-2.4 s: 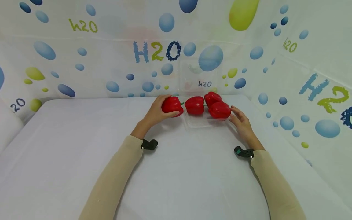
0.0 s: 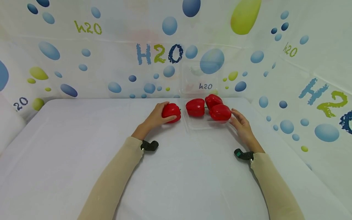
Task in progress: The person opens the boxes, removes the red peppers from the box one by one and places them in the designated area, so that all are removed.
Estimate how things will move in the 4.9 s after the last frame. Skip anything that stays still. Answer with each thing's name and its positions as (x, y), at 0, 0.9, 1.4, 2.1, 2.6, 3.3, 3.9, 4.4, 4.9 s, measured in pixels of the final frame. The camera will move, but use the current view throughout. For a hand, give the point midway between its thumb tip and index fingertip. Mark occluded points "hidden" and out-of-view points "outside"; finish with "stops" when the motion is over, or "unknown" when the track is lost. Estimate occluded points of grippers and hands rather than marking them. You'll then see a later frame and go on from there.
left hand: (168, 110) (168, 108) (169, 106) (171, 104) (176, 104) (182, 106) (191, 107) (197, 109) (199, 110)

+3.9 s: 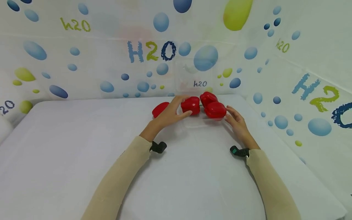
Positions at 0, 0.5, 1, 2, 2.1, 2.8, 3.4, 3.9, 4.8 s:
left hand: (186, 106) (191, 107) (194, 108) (199, 110) (200, 110) (203, 109) (207, 110) stops

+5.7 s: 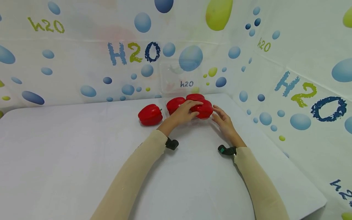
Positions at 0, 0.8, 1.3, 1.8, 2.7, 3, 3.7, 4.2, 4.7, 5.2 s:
red bell pepper: (202, 109) (203, 107) (203, 108) (203, 110) (199, 113) (197, 113) (193, 114) (188, 114) (185, 115) (180, 114)
left hand: (196, 109) (196, 108) (196, 108) (196, 110) (191, 114) (189, 114) (184, 115) (180, 116) (177, 116) (172, 115)

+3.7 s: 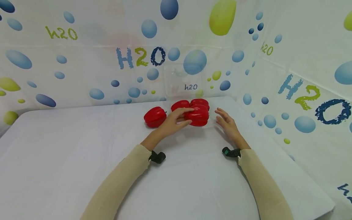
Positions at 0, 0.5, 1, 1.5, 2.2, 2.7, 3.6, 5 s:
red bell pepper: (197, 116) (192, 116) (189, 116) (184, 116) (177, 115) (173, 114) (163, 114) (158, 124)
left hand: (188, 117) (184, 117) (181, 117) (176, 117) (168, 116) (163, 115) (153, 115) (147, 123)

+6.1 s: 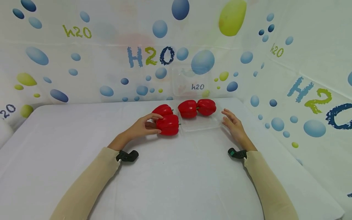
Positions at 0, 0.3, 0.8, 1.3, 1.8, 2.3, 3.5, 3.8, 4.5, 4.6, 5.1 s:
left hand: (157, 125) (157, 125) (156, 125) (156, 122) (157, 120) (159, 120) (171, 121) (176, 121) (182, 117) (183, 116) (188, 112)

